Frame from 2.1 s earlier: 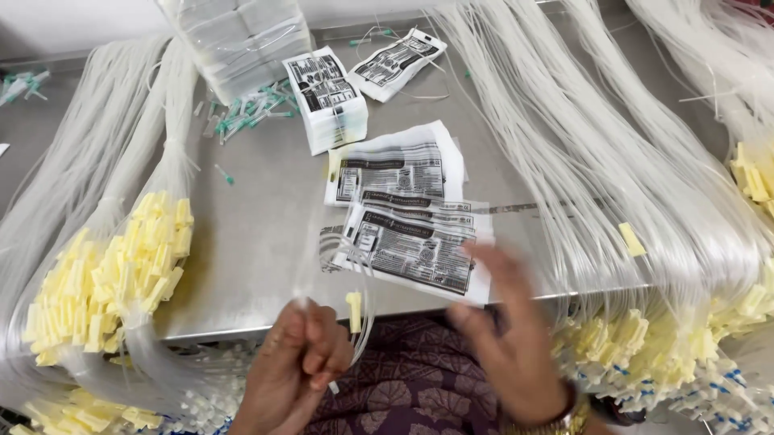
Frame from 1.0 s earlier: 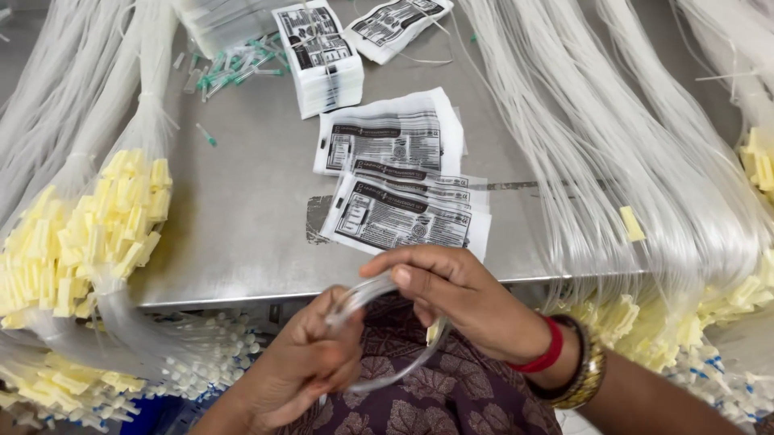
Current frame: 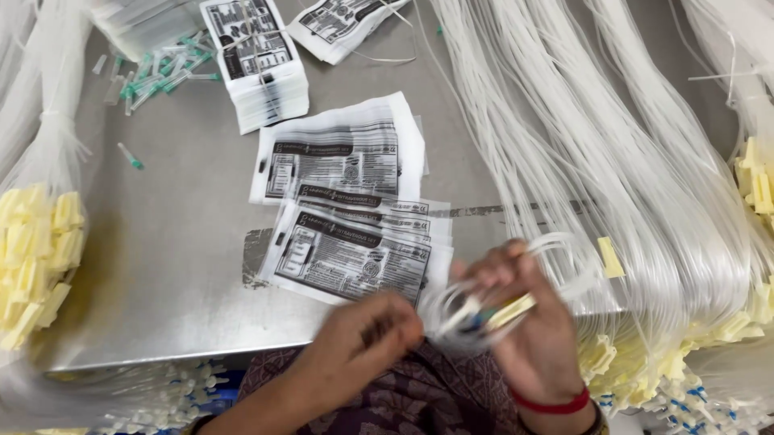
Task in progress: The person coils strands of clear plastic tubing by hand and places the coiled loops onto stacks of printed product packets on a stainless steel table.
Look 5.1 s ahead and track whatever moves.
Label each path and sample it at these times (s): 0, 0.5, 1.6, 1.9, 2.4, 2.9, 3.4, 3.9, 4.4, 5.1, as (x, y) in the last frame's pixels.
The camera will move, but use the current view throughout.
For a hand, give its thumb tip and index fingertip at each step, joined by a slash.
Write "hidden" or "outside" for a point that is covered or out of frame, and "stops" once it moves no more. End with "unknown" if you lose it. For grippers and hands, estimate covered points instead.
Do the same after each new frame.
clear IV tubing with yellow clamp: (508, 296) (539, 269) (459, 273) (424, 293) (334, 398) hidden hidden hidden hidden hidden
printed plastic packet: (353, 260) (355, 254) (347, 301) (339, 313) (341, 381) hidden hidden hidden hidden hidden
clear IV tubing with yellow clamp: hidden hidden hidden hidden hidden hidden (486, 393) (247, 285) (177, 321) (289, 400)
left hand: (420, 342)/(422, 339) (440, 291)/(430, 277) (417, 279)/(417, 286) (413, 294)/(408, 296) (351, 409)/(340, 352) (259, 408)/(255, 395) outside/(468, 369) (166, 369)/(184, 368) (130, 363)/(166, 384) outside
right hand: (523, 264)/(507, 268) (564, 238)/(548, 235) (447, 279)/(463, 221) (434, 303)/(445, 265) (337, 395)/(338, 384) (552, 376)/(544, 361) (504, 401)/(491, 369) (454, 325)/(449, 322) (418, 362)/(424, 362) (448, 269)/(440, 272)

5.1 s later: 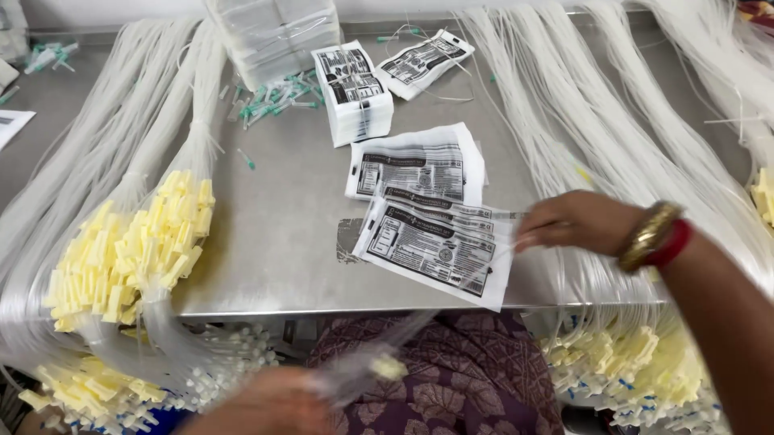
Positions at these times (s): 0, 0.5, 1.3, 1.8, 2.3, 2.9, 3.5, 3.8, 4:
clear IV tubing with yellow clamp: (377, 360) (422, 372) (472, 344) (601, 242) (607, 234) (594, 237) (570, 239) stops
printed plastic packet: (432, 254) (432, 254) (432, 254) (432, 254) (440, 231) (432, 235) stops
left hand: (330, 402)/(337, 404) (389, 346)/(396, 381) (469, 354)/(480, 356) (520, 274)/(504, 251) (503, 247)/(501, 244) (497, 248)/(496, 242) stops
right hand: (516, 255)/(506, 261) (433, 333)/(430, 330) (478, 346)/(435, 339) (618, 221)/(606, 214) (606, 216)/(603, 208) (600, 212)/(596, 209) (571, 215)/(571, 210) (566, 215)/(569, 210) (564, 214)/(567, 209)

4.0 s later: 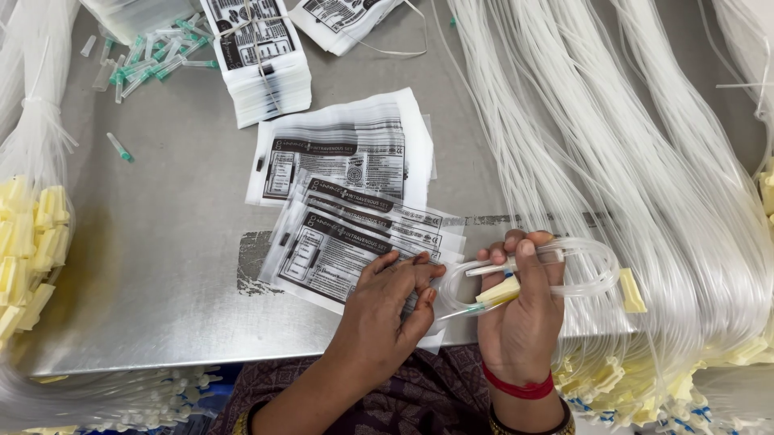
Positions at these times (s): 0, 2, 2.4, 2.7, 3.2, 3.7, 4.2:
clear IV tubing with yellow clamp: hidden hidden hidden (348, 333) (315, 363) (155, 334) (87, 374)
left hand: (431, 294)/(433, 283) outside outside (195, 417)/(212, 429) (160, 397)/(187, 395) (23, 397)/(48, 428) (73, 425)/outside
right hand: (528, 247)/(532, 238) (552, 340)/(546, 327) outside/(499, 401) (494, 301)/(490, 285) (552, 282)/(534, 277) (496, 320)/(490, 323) (456, 391)/(455, 387)

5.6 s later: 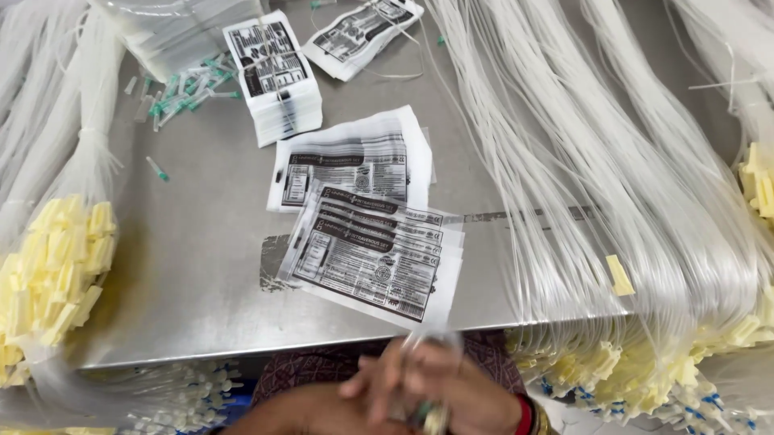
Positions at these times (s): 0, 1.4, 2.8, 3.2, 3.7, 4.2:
clear IV tubing with yellow clamp: (429, 375) (546, 267) (453, 287) (429, 285) (314, 360) outside
printed plastic packet: (369, 273) (359, 271) (352, 291) (353, 299) (325, 344) (363, 405)
right hand: (407, 386)/(376, 385) (583, 237)/(556, 225) (442, 276)/(439, 250) (443, 294)/(456, 240) (410, 374)/(413, 364) outside

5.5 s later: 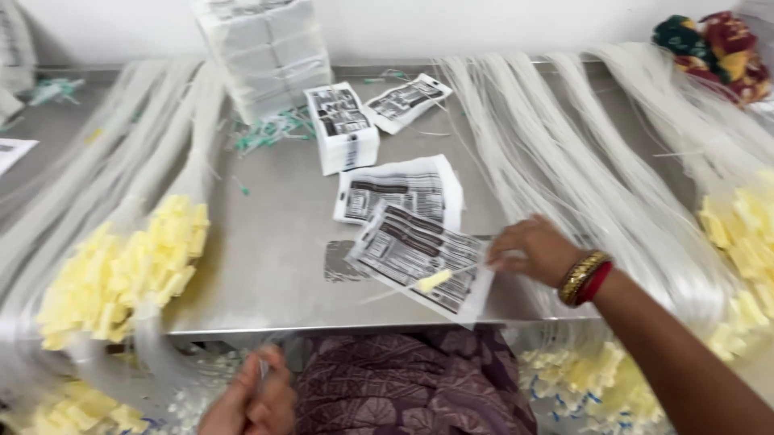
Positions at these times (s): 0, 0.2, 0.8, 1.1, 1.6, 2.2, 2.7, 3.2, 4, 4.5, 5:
clear IV tubing with yellow clamp: (417, 288) (353, 329) (358, 331) (242, 314) (276, 334) (394, 356) (425, 347) (517, 275) (573, 260) (536, 270) (528, 260)
printed plastic packet: (417, 272) (417, 272) (417, 272) (417, 272) (417, 272) (417, 272) (417, 272) (417, 272) (422, 252) (409, 258) (406, 260)
left hand: (263, 363)/(289, 371) (280, 328)/(293, 348) (383, 379)/(383, 399) (240, 329)/(250, 348) (249, 329)/(264, 346) (386, 367)/(382, 340) (427, 383)/(452, 371) (448, 285)/(462, 287) (468, 285)/(464, 283) (464, 282)/(467, 272) (464, 278)/(464, 273)
right hand: (490, 274)/(488, 271) (445, 374)/(453, 368) (414, 373)/(422, 380) (463, 341)/(470, 350) (443, 379)/(448, 386) (405, 304)/(400, 296) (441, 338)/(400, 293) (522, 252)/(511, 257) (580, 243)/(567, 234) (536, 246)/(523, 243) (516, 244)/(512, 237)

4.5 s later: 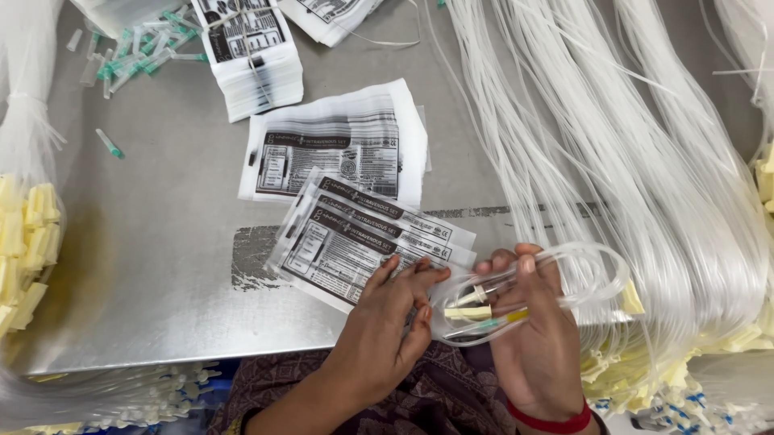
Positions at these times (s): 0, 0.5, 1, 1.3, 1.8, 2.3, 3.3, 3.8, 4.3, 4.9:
clear IV tubing with yellow clamp: (527, 296) (518, 285) (460, 297) (447, 287) (467, 300) (459, 311) (312, 433) hidden hidden hidden
printed plastic packet: (353, 266) (348, 274) (333, 312) (317, 317) (321, 312) (323, 322) (310, 418) hidden hidden hidden
left hand: (425, 308)/(429, 293) (423, 308)/(424, 300) (417, 319)/(416, 313) (395, 307)/(393, 309) (403, 315)/(400, 312) (405, 327)/(403, 325) outside/(314, 399) (288, 427)/(290, 397) outside/(524, 406) outside/(328, 414)
right hand: (532, 260)/(513, 251) (502, 259)/(497, 246) (445, 293)/(452, 231) (454, 295)/(470, 243) (434, 314)/(465, 263) (462, 313)/(505, 249) outside (536, 359)/(536, 349) outside outside/(350, 418)

